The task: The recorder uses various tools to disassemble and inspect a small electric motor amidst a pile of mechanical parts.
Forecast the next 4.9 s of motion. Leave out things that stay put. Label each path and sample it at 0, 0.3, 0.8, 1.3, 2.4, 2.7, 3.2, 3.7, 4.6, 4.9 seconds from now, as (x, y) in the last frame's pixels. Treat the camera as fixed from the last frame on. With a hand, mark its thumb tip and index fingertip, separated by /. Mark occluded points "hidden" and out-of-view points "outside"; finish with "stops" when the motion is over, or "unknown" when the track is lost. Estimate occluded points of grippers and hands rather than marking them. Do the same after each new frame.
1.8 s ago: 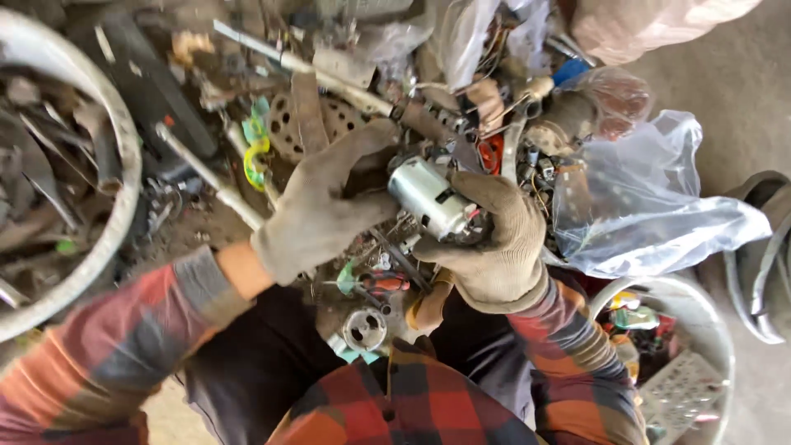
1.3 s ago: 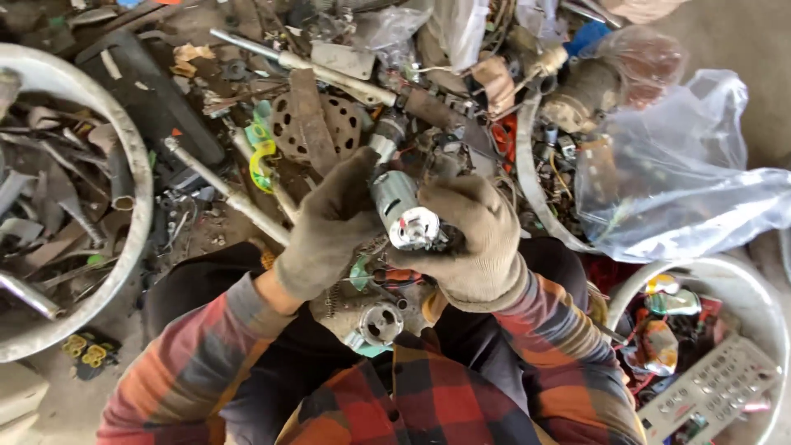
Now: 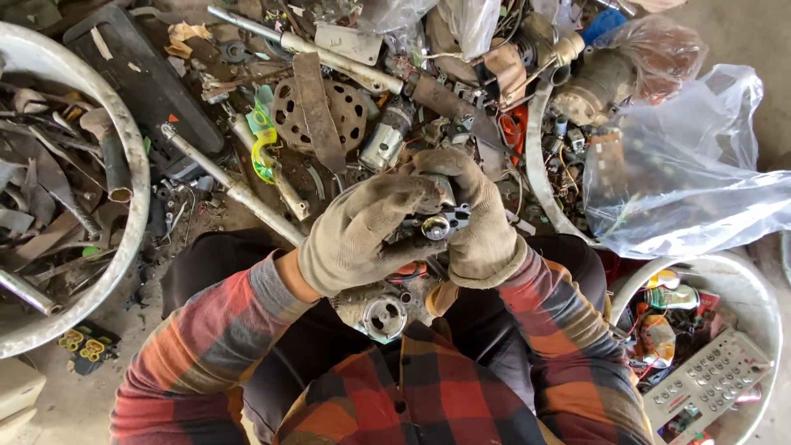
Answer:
small silver electric motor: (435, 210) (445, 194) (463, 206) (452, 199) (445, 198) (435, 206) (437, 208) (425, 198) (290, 158) (306, 160)
rusty cleaver: (319, 114) (319, 114) (319, 114) (319, 114) (319, 114) (319, 114) (319, 114) (319, 114) (342, 147) (342, 143)
left hand: (433, 253)/(413, 193) (431, 248)/(420, 208) (418, 239)/(399, 201) (425, 244)/(420, 209) (440, 250)/(409, 163) (441, 250)/(418, 174) (435, 294)/(421, 183) (448, 242)/(424, 168) (305, 178)/(281, 155) (308, 179)/(295, 152)
right hand: (416, 217)/(423, 165) (431, 212)/(443, 151) (453, 198)/(499, 177) (421, 200)/(458, 152) (426, 192)/(459, 153) (405, 214)/(429, 171) (402, 219)/(414, 169) (412, 235)/(402, 200) (366, 222)/(382, 210) (370, 197)/(365, 197)

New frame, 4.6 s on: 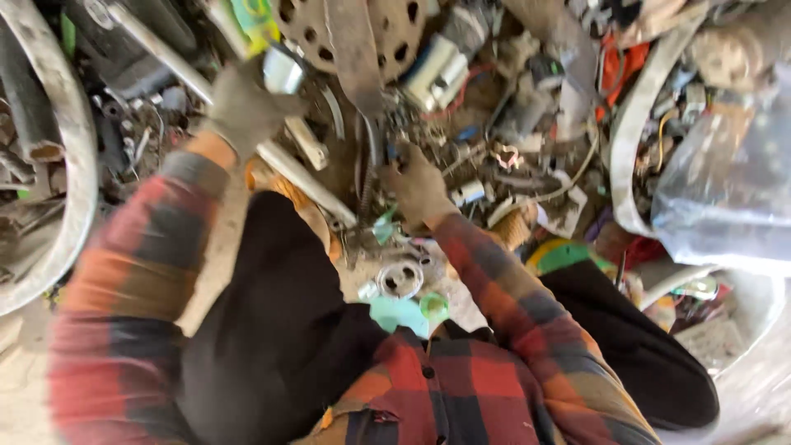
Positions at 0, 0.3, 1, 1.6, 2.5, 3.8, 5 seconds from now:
small silver electric motor: (283, 70) (264, 53) (328, 28) (295, 37) (284, 34) (277, 22) (300, 29)
rusty cleaver: (356, 59) (355, 54) (378, 32) (355, 41) (382, 27) (362, 36) (379, 27)
left hand: (304, 106)/(270, 62) (306, 99)/(289, 56) (317, 62)/(293, 28) (322, 88)/(302, 43) (317, 80)/(296, 45) (309, 52)/(294, 31) (331, 82)/(311, 37)
right hand: (378, 167)/(397, 150) (387, 138)/(380, 133) (397, 126)/(396, 113) (379, 109)/(389, 112) (401, 87)/(404, 94) (383, 98)/(392, 104) (383, 77)/(390, 70)

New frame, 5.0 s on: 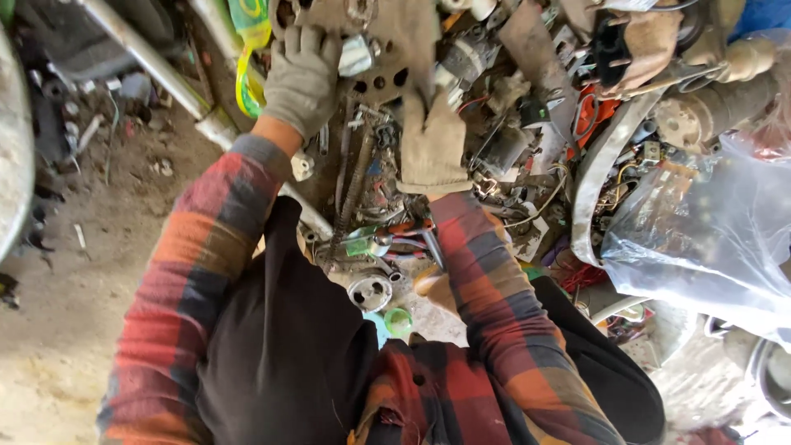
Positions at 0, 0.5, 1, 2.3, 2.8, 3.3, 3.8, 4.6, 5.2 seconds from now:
small silver electric motor: (353, 56) (344, 57) hidden hidden (334, 186) (334, 186) (334, 186) (339, 122) (334, 145)
rusty cleaver: (420, 49) (374, 53) (548, 41) (381, 125) (363, 117) (344, 108) (324, 99) (288, 81) (261, 70)
metal-handled hammer: (430, 241) (430, 241) (430, 241) (420, 207) (489, 215) (457, 158) (517, 168) hidden hidden
left hand: (344, 83)/(331, 30) (331, 72)/(323, 36) unknown
right hand: (410, 99)/(416, 92) (392, 129)/(391, 102) (412, 135)/(424, 111) (420, 248)/(443, 233) (472, 260)/(479, 249) (478, 217)/(460, 191) (497, 213)/(513, 207) (380, 120)/(399, 90) (380, 114)/(391, 99)

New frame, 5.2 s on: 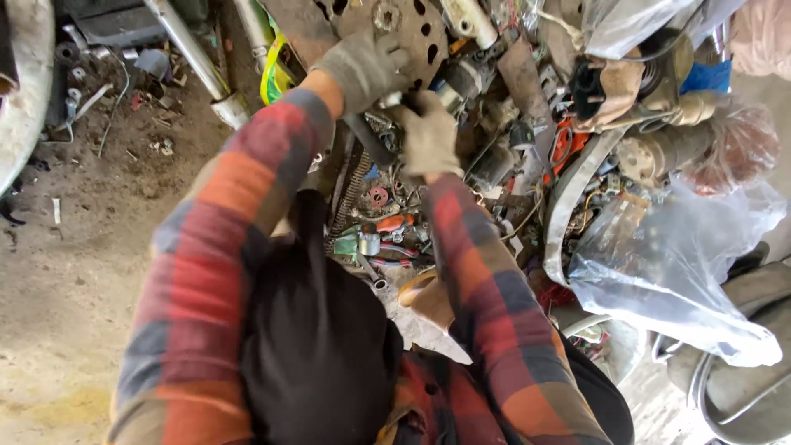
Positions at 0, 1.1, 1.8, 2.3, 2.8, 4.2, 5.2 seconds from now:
small silver electric motor: (391, 94) (384, 103) (370, 182) (326, 214) (312, 224) outside outside
orange-handled screwdriver: (387, 225) (387, 225) (387, 225) (387, 225) (387, 225) (572, 319) (539, 300)
left hand: (389, 89)/(408, 76) (431, 184)/(437, 129) (415, 196)/(426, 142) unknown
right hand: (395, 106)/(407, 95) (419, 181)/(445, 132) (440, 187)/(447, 179) (492, 218)/(502, 207) (422, 248)/(431, 240) (615, 379)/(622, 348) (588, 354)/(584, 316)

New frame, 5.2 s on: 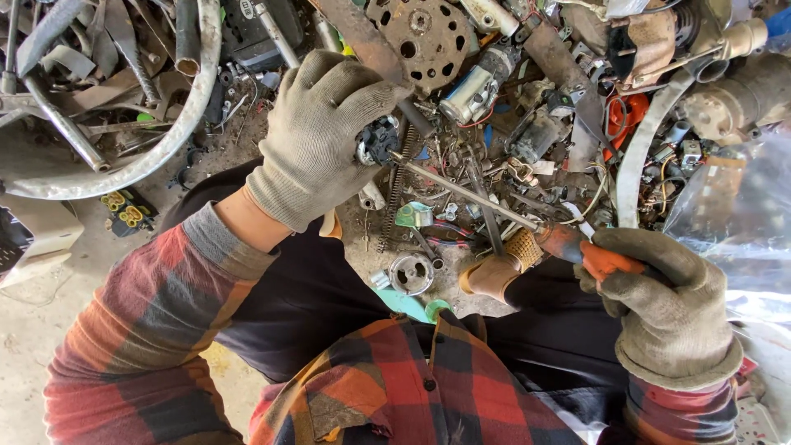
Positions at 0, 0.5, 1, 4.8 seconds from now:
small silver electric motor: (374, 140) (365, 147) (366, 151) (461, 195)
orange-handled screwdriver: (559, 240) (530, 239) (517, 264) (686, 309)
left hand: (382, 159)/(402, 92) (371, 163)/(392, 96) (371, 160)/(379, 108) (454, 214)/(469, 129)
right hand: (609, 283)/(607, 245) (580, 279)/(574, 247) (561, 304)/(549, 263) outside

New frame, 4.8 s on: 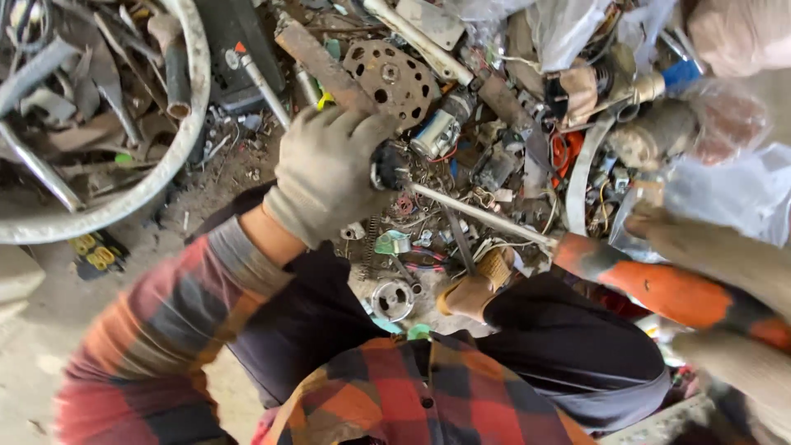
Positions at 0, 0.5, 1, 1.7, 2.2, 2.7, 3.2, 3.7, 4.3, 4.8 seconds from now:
small silver electric motor: (386, 167) (380, 176) (374, 174) (387, 174) (386, 176) (401, 183) (398, 182) (395, 175) (397, 170) (397, 181)
orange-handled screwdriver: (587, 257) (542, 265) (528, 267) (553, 271) (553, 263) (586, 268) (566, 273) (561, 269) (584, 264) (568, 274)
left hand: (384, 183)/(384, 117) (367, 175)/(386, 132) (364, 166)/(376, 131) (381, 191)/(397, 128) (379, 182)/(395, 132) (394, 188)/(407, 141) (390, 186)/(409, 136) (392, 189)/(407, 133) (397, 179)/(408, 120) (387, 183)/(407, 136)
right hand: (658, 325)/(655, 238) (575, 317)/(566, 252) (555, 294)/(528, 258) (572, 317)/(570, 264) (596, 300)/(558, 255) (610, 274)/(598, 225) (588, 309)/(580, 257) (596, 317)/(570, 265) (637, 318)/(633, 242) (598, 329)/(583, 270)

